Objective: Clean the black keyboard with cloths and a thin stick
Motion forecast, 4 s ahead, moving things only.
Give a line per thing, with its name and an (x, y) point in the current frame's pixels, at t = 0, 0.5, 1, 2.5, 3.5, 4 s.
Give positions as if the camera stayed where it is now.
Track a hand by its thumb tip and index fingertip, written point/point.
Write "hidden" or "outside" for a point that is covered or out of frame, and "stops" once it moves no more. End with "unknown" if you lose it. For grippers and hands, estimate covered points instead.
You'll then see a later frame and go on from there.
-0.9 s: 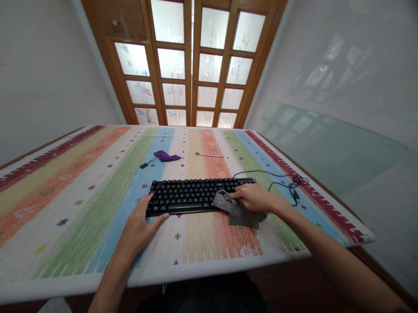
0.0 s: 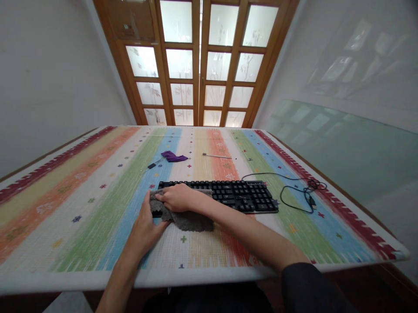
gray cloth: (185, 217) (194, 216) (210, 209) (212, 218) (168, 189) (173, 189)
left hand: (169, 215)/(150, 190) (171, 214)/(163, 191) (171, 214)/(165, 193) (172, 213)/(163, 196) (170, 212)/(147, 188) (172, 214)/(154, 189)
right hand: (163, 203)/(158, 201) (183, 201)/(180, 201) (213, 201)/(208, 203) (199, 197)/(193, 196) (161, 203)/(155, 203) (182, 201)/(169, 202)

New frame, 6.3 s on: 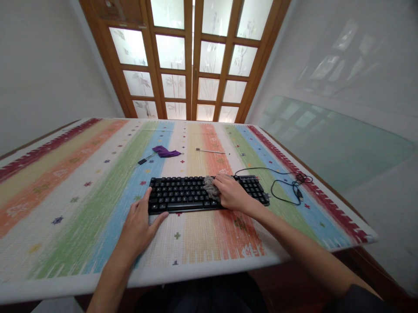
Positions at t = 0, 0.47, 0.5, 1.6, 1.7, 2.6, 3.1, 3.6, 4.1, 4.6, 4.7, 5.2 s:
gray cloth: (212, 188) (196, 188) (193, 187) (167, 189) (166, 189) (160, 201) (155, 187) (158, 194) (153, 209) (229, 174) (224, 176) (223, 178)
left hand: (164, 211)/(151, 187) (163, 212)/(150, 188) (163, 211)/(150, 188) (163, 211)/(148, 188) (164, 211)/(149, 188) (159, 212)/(144, 187) (163, 211)/(140, 187) (156, 212)/(136, 185) (158, 211)/(146, 185) (188, 191)/(184, 178) (196, 190)/(191, 177) (205, 206)/(197, 176)
right hand: (220, 192)/(214, 191) (198, 193)/(199, 189) (196, 192)/(197, 189) (173, 193)/(172, 187) (170, 193)/(168, 188) (166, 209)/(163, 202) (147, 196)/(148, 190) (143, 207)/(147, 201) (152, 211)/(157, 204) (226, 175)/(228, 174) (225, 177)/(226, 176) (219, 178)/(223, 178)

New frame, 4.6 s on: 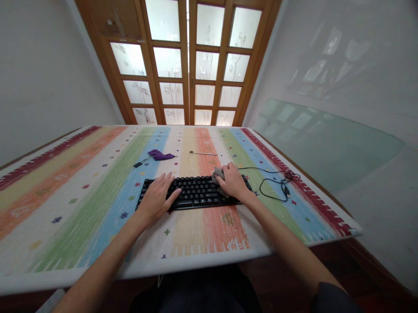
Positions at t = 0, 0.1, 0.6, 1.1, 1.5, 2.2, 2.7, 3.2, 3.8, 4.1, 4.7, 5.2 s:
gray cloth: (218, 175) (215, 177) (213, 178) (214, 180) (224, 184) (218, 178) (220, 187) (231, 191) (233, 199) (233, 188) (231, 187) (237, 199)
left hand: (178, 191)/(175, 179) (186, 190)/(183, 178) (195, 205)/(189, 177) (196, 208)/(189, 178) (196, 208)/(190, 178) (217, 210)/(210, 178) stops
right hand: (216, 175)/(218, 175) (215, 178)/(217, 176) (209, 179)/(213, 178) (211, 181)/(213, 181) (218, 177)/(221, 179) (213, 178)/(215, 176) (217, 184)/(219, 185) (219, 198)/(222, 198) (221, 207)/(226, 206) (231, 185)/(237, 185) (229, 181)/(234, 185) (235, 195)/(239, 200)

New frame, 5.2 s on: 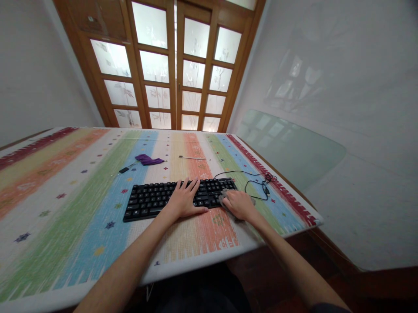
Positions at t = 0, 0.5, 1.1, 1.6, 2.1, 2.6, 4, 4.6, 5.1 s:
gray cloth: (226, 201) (235, 203) (232, 193) (240, 210) (227, 194) (235, 212) (169, 151) (168, 146) (171, 154)
left hand: (209, 210)/(201, 182) (209, 210)/(201, 182) (209, 210)/(201, 182) (208, 210)/(201, 181) (209, 210)/(201, 182) (209, 210)/(201, 182) (161, 144)/(169, 143) (163, 146)/(167, 145) (166, 154)/(169, 149)
right hand: (225, 197)/(228, 201) (233, 192)/(234, 200) (228, 184)/(229, 189) (235, 201)/(238, 206) (225, 187)/(225, 191) (230, 202)/(232, 206) (212, 201)/(207, 200) (218, 200)/(213, 192) (215, 194)/(212, 185)

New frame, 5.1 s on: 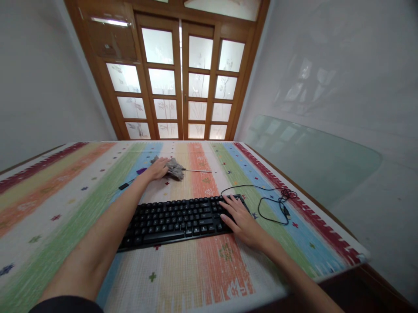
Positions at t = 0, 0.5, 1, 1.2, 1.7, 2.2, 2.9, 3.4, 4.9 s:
black keyboard cable: (280, 200) (280, 200) (280, 200) (280, 200) (280, 200) (280, 200) (280, 200) (280, 200) (257, 192)
left hand: (168, 167)/(171, 162) (151, 185)/(153, 179) (173, 230)/(172, 207) (170, 230)/(172, 207) (156, 235)/(161, 210) (157, 236)/(160, 211) (157, 234)/(160, 210) (159, 233)/(159, 209) (144, 241)/(144, 211)
right hand: (221, 216)/(218, 204) (222, 213)/(218, 200) (218, 215)/(215, 199) (220, 216)/(216, 200) (238, 216)/(230, 201) (237, 217)/(230, 202) (235, 218)/(233, 198) (241, 213)/(236, 197) (256, 206)/(244, 201)

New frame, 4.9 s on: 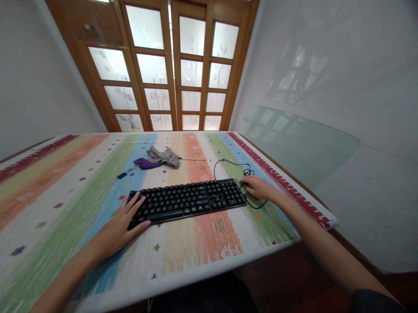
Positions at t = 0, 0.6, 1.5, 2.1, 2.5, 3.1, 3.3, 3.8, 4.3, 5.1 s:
black keyboard: (187, 199) (187, 199) (187, 199) (189, 198) (206, 194) (219, 177) (225, 171) (241, 163) (239, 166) (235, 162)
black keyboard cable: (248, 176) (256, 188) (218, 209) (236, 214) (248, 216) (248, 209) (248, 204) (248, 190) (246, 186) (245, 181)
left hand: (146, 221)/(145, 197) (147, 221)/(145, 197) (147, 221)/(145, 197) (153, 217)/(151, 196) (172, 208)/(171, 189) (172, 200)/(171, 177) (170, 202)/(168, 179) (169, 205)/(168, 183) (169, 205)/(170, 187) (167, 197)/(166, 186)
right hand: (247, 188)/(236, 185) (258, 186)/(255, 187) (215, 219)/(208, 194) (217, 215)/(201, 181) (224, 213)/(212, 178) (228, 196)/(228, 175) (230, 190)/(233, 171) (236, 175)/(250, 162) (234, 171)/(246, 162) (229, 171)/(237, 153)

